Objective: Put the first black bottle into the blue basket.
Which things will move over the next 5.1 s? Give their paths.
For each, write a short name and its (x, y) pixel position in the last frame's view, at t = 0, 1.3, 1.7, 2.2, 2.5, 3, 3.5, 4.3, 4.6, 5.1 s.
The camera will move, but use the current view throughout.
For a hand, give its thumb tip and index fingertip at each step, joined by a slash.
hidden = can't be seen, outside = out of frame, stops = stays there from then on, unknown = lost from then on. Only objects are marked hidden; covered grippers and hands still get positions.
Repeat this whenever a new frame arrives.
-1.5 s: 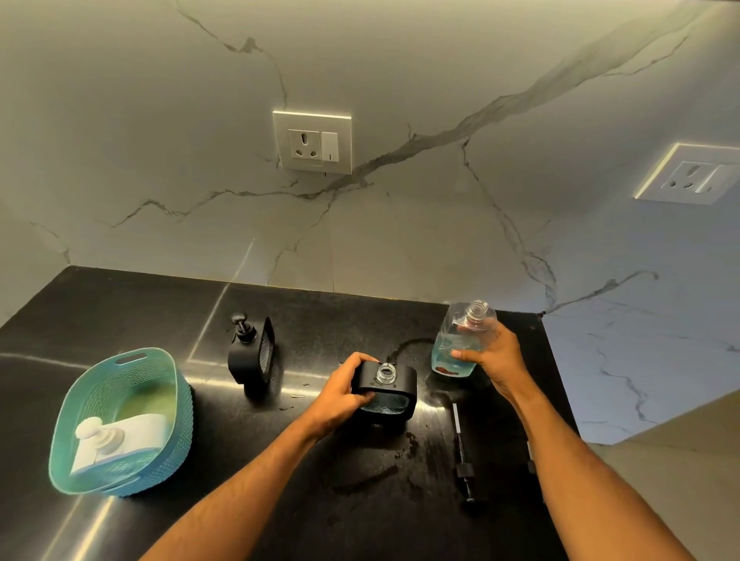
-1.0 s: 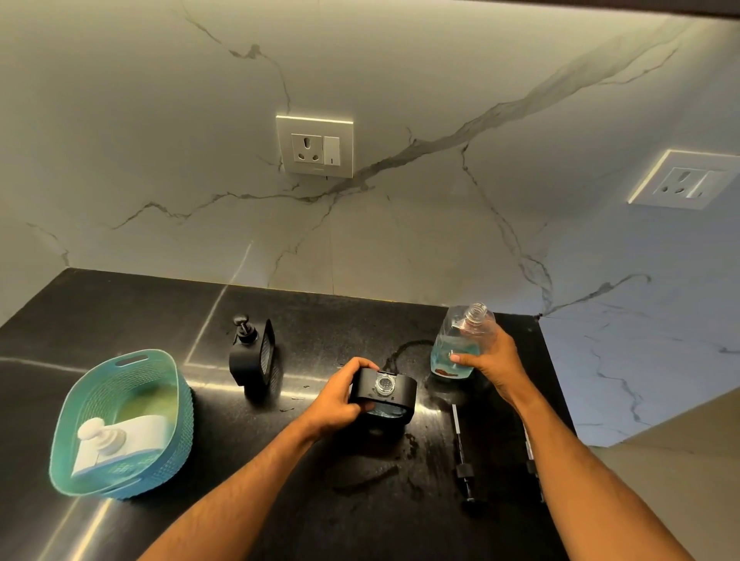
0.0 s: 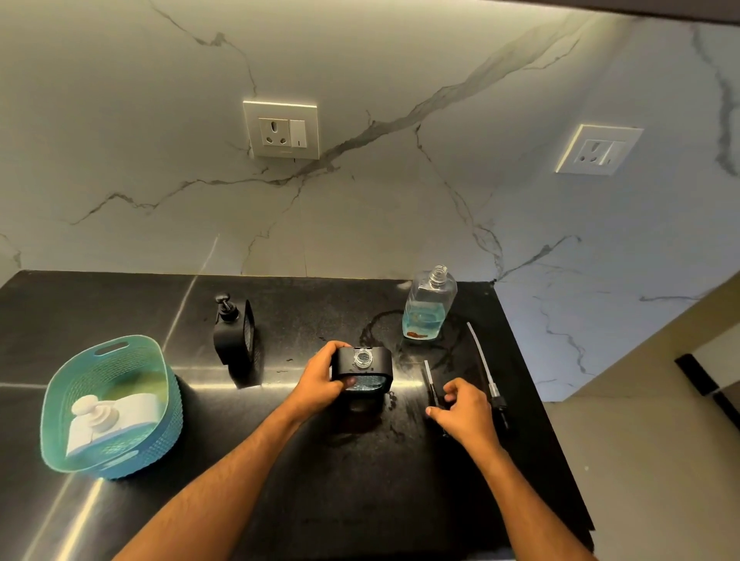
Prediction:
black dispenser bottle: (363, 370) (363, 382) (365, 382) (362, 382) (360, 380) (357, 380) (357, 380) (361, 384) (326, 364) (106, 327)
black pump head with tube: (438, 411) (397, 364) (368, 361) (360, 359) (364, 361) (361, 360) (358, 360) (362, 369) (327, 347) (105, 296)
left hand: (350, 384)/(350, 355) (351, 393)/(350, 366) (355, 392)/(352, 366) (358, 395)/(353, 362) (362, 390)/(358, 364) (361, 390)/(357, 364) (358, 390)/(357, 363) (352, 394)/(349, 360) (316, 373)/(313, 337) (107, 334)/(94, 286)
right hand: (425, 411)/(442, 393) (393, 371)/(397, 354) (377, 366)/(366, 353) (343, 385)/(362, 343) (355, 384)/(364, 343) (353, 379)/(357, 349) (360, 371)/(363, 362) (383, 398)/(383, 360) (353, 378)/(353, 339) (169, 325)/(164, 283)

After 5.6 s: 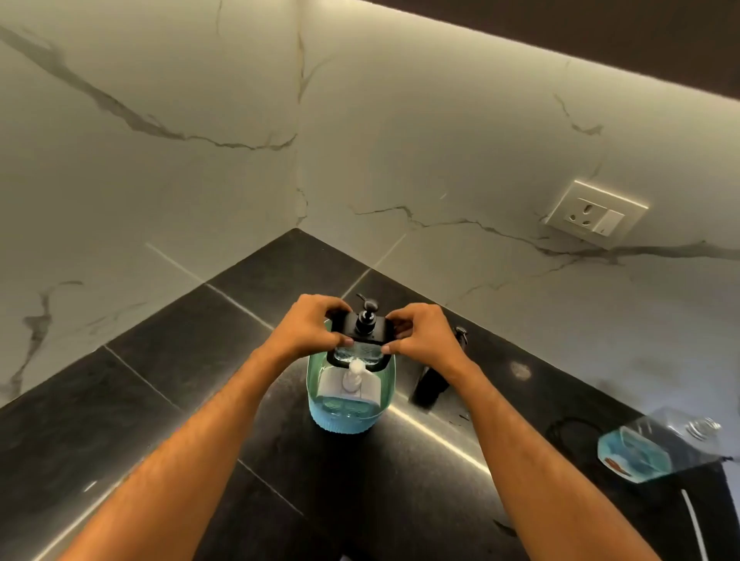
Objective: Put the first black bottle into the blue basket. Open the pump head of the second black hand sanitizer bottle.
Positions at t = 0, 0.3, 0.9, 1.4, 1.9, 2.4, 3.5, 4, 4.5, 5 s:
black dispenser bottle: (362, 339) (357, 355) stops
black dispenser bottle: (446, 360) (446, 360) (446, 360) (446, 360) (446, 360) (446, 360) (456, 357) (487, 384) (541, 461) (546, 476)
black pump head with tube: (365, 320) (360, 345) stops
black pump head with tube: (460, 338) (460, 338) (460, 338) (460, 338) (460, 338) hidden (454, 339) (488, 367) (564, 440) (575, 460)
left hand: (348, 345)/(352, 315) (347, 369)/(346, 345) (341, 352)/(341, 355) (334, 346)/(334, 358) (334, 337)/(344, 343) (408, 296)/(414, 292) (465, 373)/(445, 352) (485, 399)/(479, 374) (531, 460)/(544, 450) (530, 474)/(541, 467)
right hand: (382, 353)/(386, 321) (374, 374)/(377, 347) (378, 375)/(370, 345) (378, 375)/(371, 352) (376, 369)/(372, 342) (427, 338)/(433, 300) (466, 370)/(467, 332) (499, 398)/(505, 369) (543, 447)/(564, 444) (554, 465)/(573, 458)

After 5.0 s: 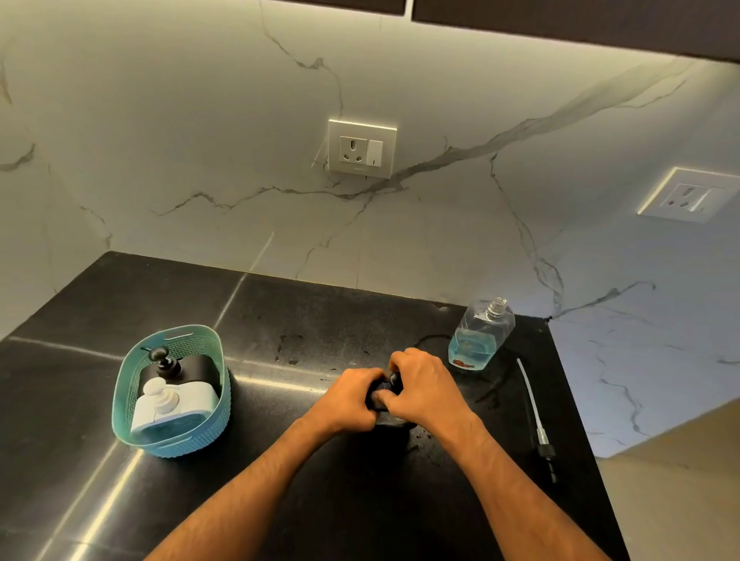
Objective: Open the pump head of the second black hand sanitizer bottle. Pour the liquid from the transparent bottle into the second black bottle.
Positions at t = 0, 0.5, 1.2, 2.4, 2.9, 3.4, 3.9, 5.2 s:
black dispenser bottle: (387, 404) (388, 404) (385, 406) (392, 401) (388, 384) (387, 385) (387, 385) (404, 334)
black pump head with tube: (393, 382) (395, 384) (388, 390) (425, 371) (465, 387) (455, 430) (455, 433) (455, 437)
left hand: (373, 408)/(380, 398) (371, 413)/(384, 396) (374, 416)/(389, 390) (381, 416)/(384, 382) (396, 405)/(376, 384) (399, 408)/(377, 382) (398, 407)/(379, 383) (413, 353)/(396, 331)
right hand: (380, 394)/(397, 380) (391, 395)/(399, 384) (389, 402)/(387, 382) (418, 378)/(416, 365) (457, 396)/(470, 393) (442, 436)/(456, 421) (435, 434)/(458, 415) (469, 349)/(489, 327)

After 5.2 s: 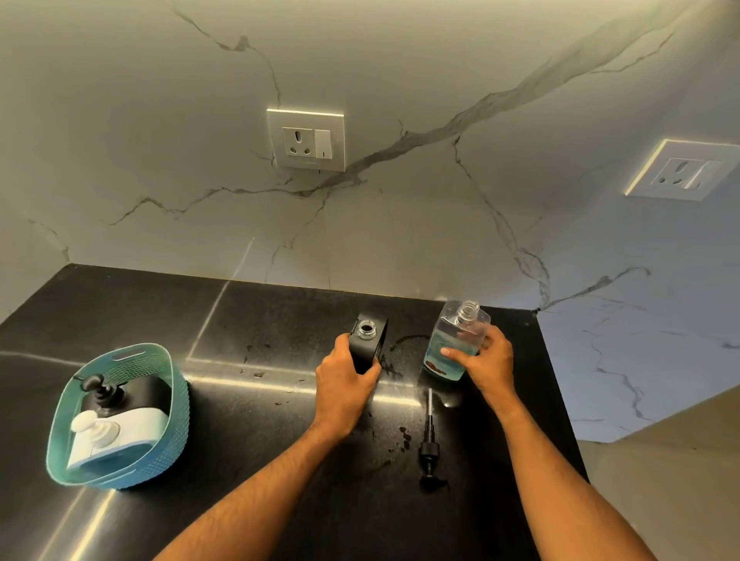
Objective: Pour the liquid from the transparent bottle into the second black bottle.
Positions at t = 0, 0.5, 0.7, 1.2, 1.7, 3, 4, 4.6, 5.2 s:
transparent refill bottle: (456, 341) (459, 340) (452, 337) (413, 363) (401, 379) (398, 387) (396, 377) (400, 369) (403, 366)
black dispenser bottle: (367, 344) (360, 345) (359, 347) (353, 356) (347, 365) (340, 369) (340, 364) (342, 361) (346, 360)
left hand: (378, 362)/(360, 339) (375, 364)/(350, 330) (376, 366)/(350, 330) (373, 383)/(348, 347) (370, 394)/(339, 350) (361, 396)/(329, 356) (359, 391)/(328, 348) stops
right hand: (443, 353)/(464, 327) (444, 347)/(470, 321) (440, 343)/(464, 319) (431, 356)/(445, 325) (422, 374)/(432, 334) (423, 380)/(423, 337) (421, 373)/(420, 329) (424, 368)/(422, 325) (425, 366)/(423, 324)

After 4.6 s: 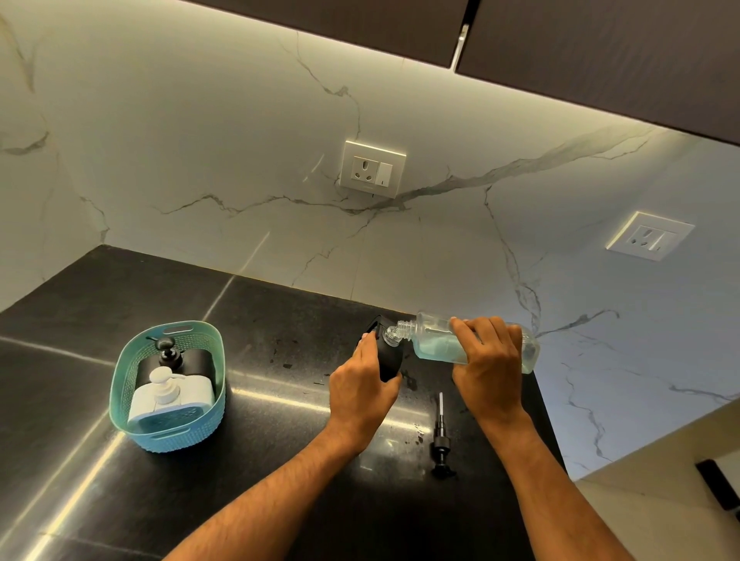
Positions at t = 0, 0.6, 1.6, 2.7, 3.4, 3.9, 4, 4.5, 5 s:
transparent refill bottle: (467, 341) (468, 339) (472, 343) (469, 342) (451, 340) (464, 328) (464, 326) (459, 317) (455, 316)
left hand: (402, 373)/(380, 336) (403, 373)/(380, 335) (406, 377)/(382, 338) (405, 377)/(383, 339) (405, 361)/(387, 326) (395, 357)/(387, 332) (386, 359)/(382, 335) (390, 358)/(392, 337) (391, 364)/(394, 344)
right hand: (456, 361)/(461, 324) (457, 360)/(461, 323) (460, 362)/(464, 325) (463, 360)/(462, 325) (455, 361)/(462, 333) (452, 345)/(469, 319) (452, 343)/(468, 316) (452, 331)/(462, 307) (448, 331)/(457, 305)

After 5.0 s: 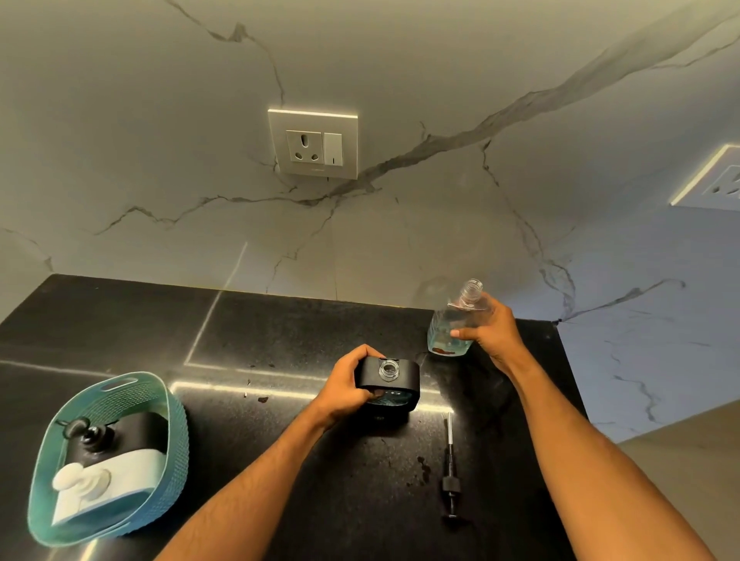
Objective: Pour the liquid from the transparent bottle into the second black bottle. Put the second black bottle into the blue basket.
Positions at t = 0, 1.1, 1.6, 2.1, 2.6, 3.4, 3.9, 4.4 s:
black dispenser bottle: (387, 384) (387, 387) (388, 407) (385, 452) (385, 468) (383, 464) (380, 465) (376, 465)
black pump head with tube: (450, 485) (450, 485) (450, 485) (452, 468) (455, 477) (436, 461) (391, 463) (386, 452)
left hand: (381, 393)/(383, 367) (372, 398)/(379, 368) (380, 421)/(379, 388) (374, 467)/(375, 436) (376, 484)/(374, 449) (369, 481)/(373, 444) (375, 483)/(373, 447) (377, 483)/(374, 447)
right hand: (453, 337)/(462, 300) (456, 340)/(475, 303) (467, 388)/(488, 354) (439, 466)/(458, 438) (442, 485)/(462, 470) (425, 477)/(432, 450) (386, 483)/(387, 440) (385, 469)/(385, 428)

